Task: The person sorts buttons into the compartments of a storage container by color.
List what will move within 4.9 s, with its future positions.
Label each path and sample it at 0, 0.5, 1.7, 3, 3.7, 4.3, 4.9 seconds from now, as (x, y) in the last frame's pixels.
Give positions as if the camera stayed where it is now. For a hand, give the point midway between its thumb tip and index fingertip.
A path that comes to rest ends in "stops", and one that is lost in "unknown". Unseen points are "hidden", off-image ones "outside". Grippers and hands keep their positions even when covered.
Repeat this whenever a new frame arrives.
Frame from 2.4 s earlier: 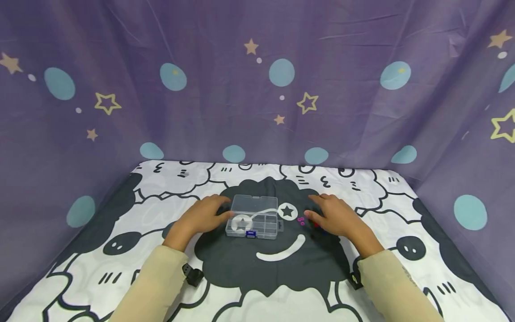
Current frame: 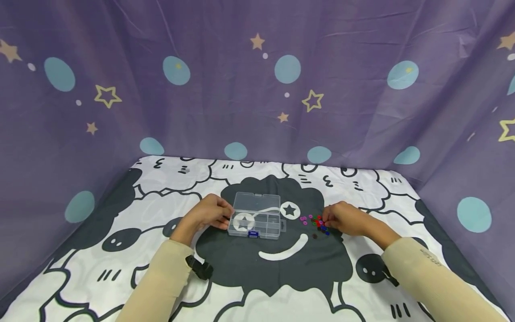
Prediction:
red button: hidden (323, 219) (314, 210) (281, 215) (276, 225) stops
right hand: (320, 224) (321, 224) (311, 210) (277, 217) (285, 212) (311, 213) (313, 218)

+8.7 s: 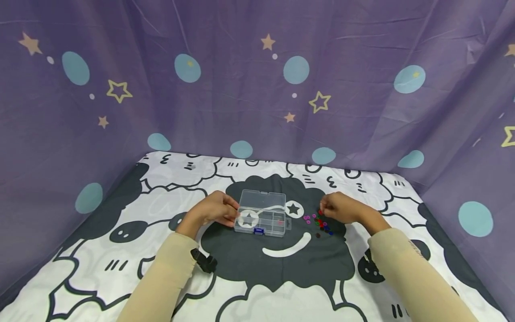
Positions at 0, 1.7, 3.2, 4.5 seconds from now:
red button: (320, 211) (289, 212) (282, 219) (282, 219)
right hand: (317, 212) (285, 213) (298, 212) (317, 220)

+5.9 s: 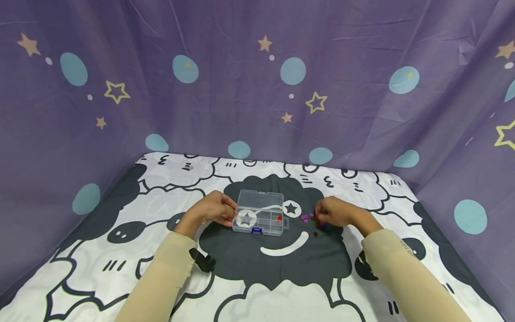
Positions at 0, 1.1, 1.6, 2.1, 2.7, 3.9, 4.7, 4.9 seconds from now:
red button: (317, 217) (301, 209) (288, 210) (280, 212) (273, 217) stops
right hand: (314, 218) (297, 209) (285, 210) (277, 212) (283, 208) (309, 212) (316, 223) (316, 224)

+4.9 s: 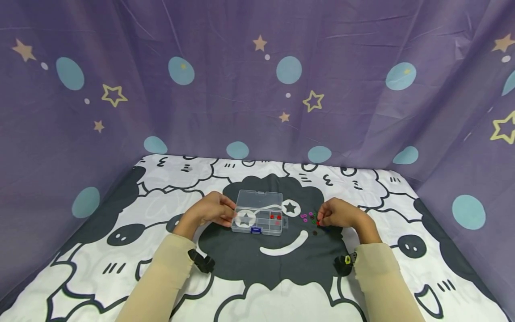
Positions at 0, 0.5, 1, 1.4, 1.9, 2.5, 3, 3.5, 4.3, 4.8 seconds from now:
red button: (319, 221) (319, 221) (319, 221) (317, 218) (311, 212) (297, 209) (287, 209) (279, 212) (276, 215) (275, 218)
right hand: (315, 223) (314, 223) (315, 223) (314, 219) (306, 212) (293, 210) (282, 210) (273, 214) (271, 214) (284, 211)

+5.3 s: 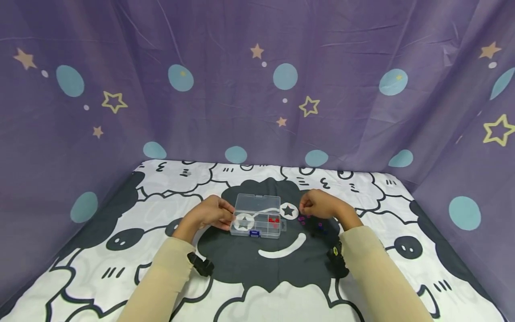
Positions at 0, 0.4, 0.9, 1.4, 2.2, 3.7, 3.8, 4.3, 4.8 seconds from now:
purple button: (309, 217) (309, 217) (309, 217) (308, 216) (308, 211) (291, 213) (288, 214) (281, 220) (276, 224)
right hand: (296, 212) (303, 214) (304, 215) (303, 216) (304, 212) (287, 213) (284, 214) (277, 221) (273, 225)

